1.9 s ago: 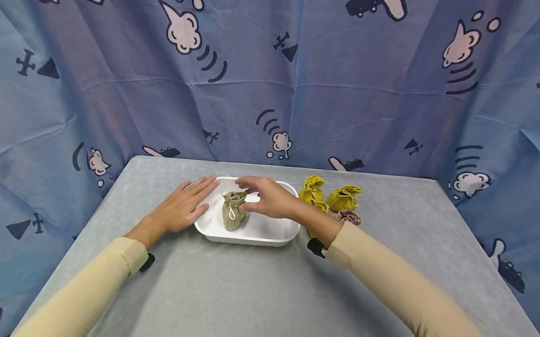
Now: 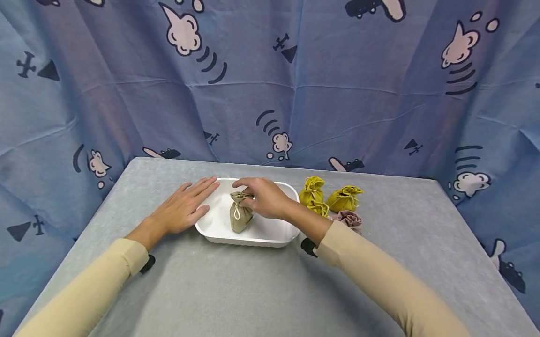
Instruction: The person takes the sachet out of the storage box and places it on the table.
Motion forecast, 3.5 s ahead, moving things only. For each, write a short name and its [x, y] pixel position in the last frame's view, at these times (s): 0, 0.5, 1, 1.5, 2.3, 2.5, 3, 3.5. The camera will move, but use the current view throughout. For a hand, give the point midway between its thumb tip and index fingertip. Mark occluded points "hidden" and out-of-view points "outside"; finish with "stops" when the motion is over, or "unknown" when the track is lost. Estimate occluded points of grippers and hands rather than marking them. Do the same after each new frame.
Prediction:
gray-green drawstring sachet: [241, 213] [251, 205] [269, 191] [298, 178] [347, 172] [359, 174] [387, 182] [390, 202]
right hand: [245, 196] [256, 189] [275, 174] [308, 159] [360, 153] [373, 155] [403, 162] [404, 185]

